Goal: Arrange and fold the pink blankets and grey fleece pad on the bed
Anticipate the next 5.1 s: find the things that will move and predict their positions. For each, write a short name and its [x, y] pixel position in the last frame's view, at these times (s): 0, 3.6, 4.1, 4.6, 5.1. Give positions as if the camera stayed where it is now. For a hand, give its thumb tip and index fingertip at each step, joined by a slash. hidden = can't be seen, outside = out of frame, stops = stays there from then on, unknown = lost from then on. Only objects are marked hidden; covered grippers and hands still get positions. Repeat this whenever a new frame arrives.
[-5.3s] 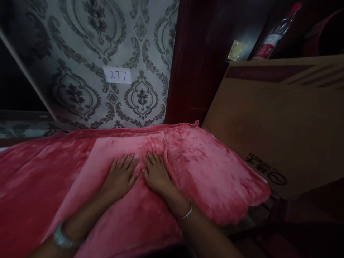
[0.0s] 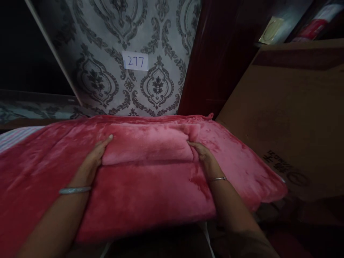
folded pink fleece blanket: [148, 172] [149, 119] [131, 93] [147, 165] [144, 165]
right hand: [184, 143]/[181, 144] [264, 93]/[258, 86] [226, 69]/[223, 61] [206, 170]/[198, 162] [185, 187]/[177, 180]

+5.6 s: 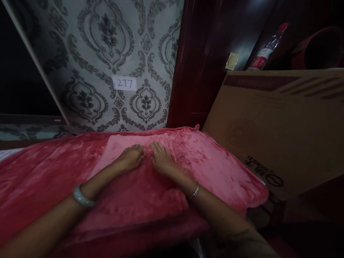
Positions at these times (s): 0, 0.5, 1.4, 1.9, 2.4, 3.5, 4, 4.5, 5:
folded pink fleece blanket: [137, 179] [137, 179] [137, 179] [137, 179] [137, 179] [138, 179] [141, 173] [142, 172] [139, 174]
left hand: [143, 157]/[144, 152] [147, 162]/[146, 151] [149, 163]/[146, 151] [149, 165]/[146, 152] [133, 146]/[129, 140] [117, 141]/[111, 142] [116, 138]/[114, 143] [114, 138]/[112, 141] [137, 137]/[133, 129]
right hand: [153, 158]/[152, 144] [157, 151]/[161, 143] [162, 197]/[166, 176] [151, 145]/[153, 137] [154, 149]/[156, 142] [164, 142]/[167, 137] [166, 138]/[167, 138] [167, 138]/[168, 138] [167, 138]/[169, 133]

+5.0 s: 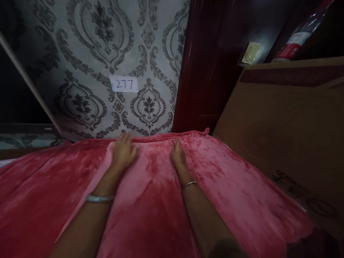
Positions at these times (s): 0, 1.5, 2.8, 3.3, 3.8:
left hand: [138, 146]/[134, 135] [157, 159]/[156, 147] [178, 158]/[177, 148] [178, 158]/[178, 149] [137, 151]/[138, 144]
right hand: [173, 146]/[175, 139] [180, 162]/[181, 152] [162, 234]/[166, 197] [163, 234]/[165, 200] [151, 163]/[152, 146]

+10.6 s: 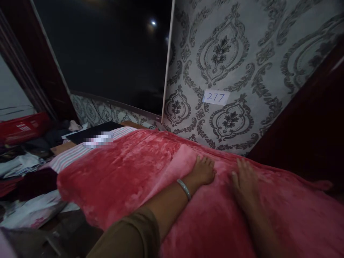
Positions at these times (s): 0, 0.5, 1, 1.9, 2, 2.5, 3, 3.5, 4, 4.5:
left hand: [216, 170]/[214, 160] [216, 171]/[215, 159] [217, 170]/[213, 158] [203, 180]/[200, 167] [202, 180]/[200, 167] [203, 180]/[201, 167] [204, 180]/[202, 167] [203, 180]/[202, 167] [204, 179]/[202, 167] [224, 256]/[233, 228]
right hand: [231, 173]/[234, 163] [222, 176]/[223, 167] [245, 194]/[249, 184] [230, 179]/[235, 171] [234, 180]/[240, 173] [218, 194]/[219, 179] [252, 212]/[255, 198] [210, 238]/[218, 211] [268, 234]/[266, 206] [237, 202]/[230, 185]

